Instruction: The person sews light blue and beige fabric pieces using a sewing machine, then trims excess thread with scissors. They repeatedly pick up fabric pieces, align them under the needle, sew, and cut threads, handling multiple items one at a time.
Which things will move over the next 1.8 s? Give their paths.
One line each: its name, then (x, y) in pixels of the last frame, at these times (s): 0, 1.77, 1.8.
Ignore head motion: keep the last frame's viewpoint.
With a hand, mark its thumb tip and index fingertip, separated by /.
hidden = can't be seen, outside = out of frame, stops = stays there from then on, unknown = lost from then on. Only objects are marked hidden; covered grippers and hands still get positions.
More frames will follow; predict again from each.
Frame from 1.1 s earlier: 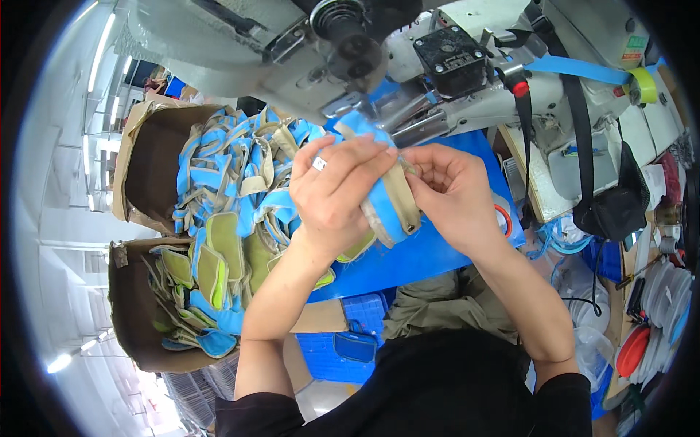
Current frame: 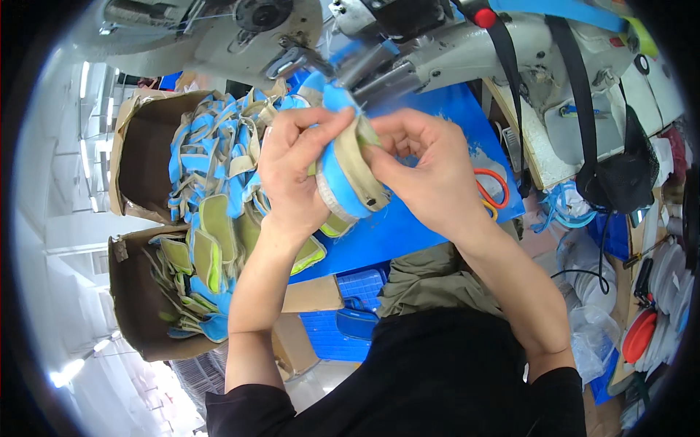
light blue and beige fabric piece: (348, 166) (346, 147) (347, 147)
left hand: (358, 153)/(350, 113) (343, 139)/(342, 117) (342, 137)/(341, 115)
right hand: (366, 155)/(366, 138) (361, 128)/(363, 117) (360, 126)/(362, 114)

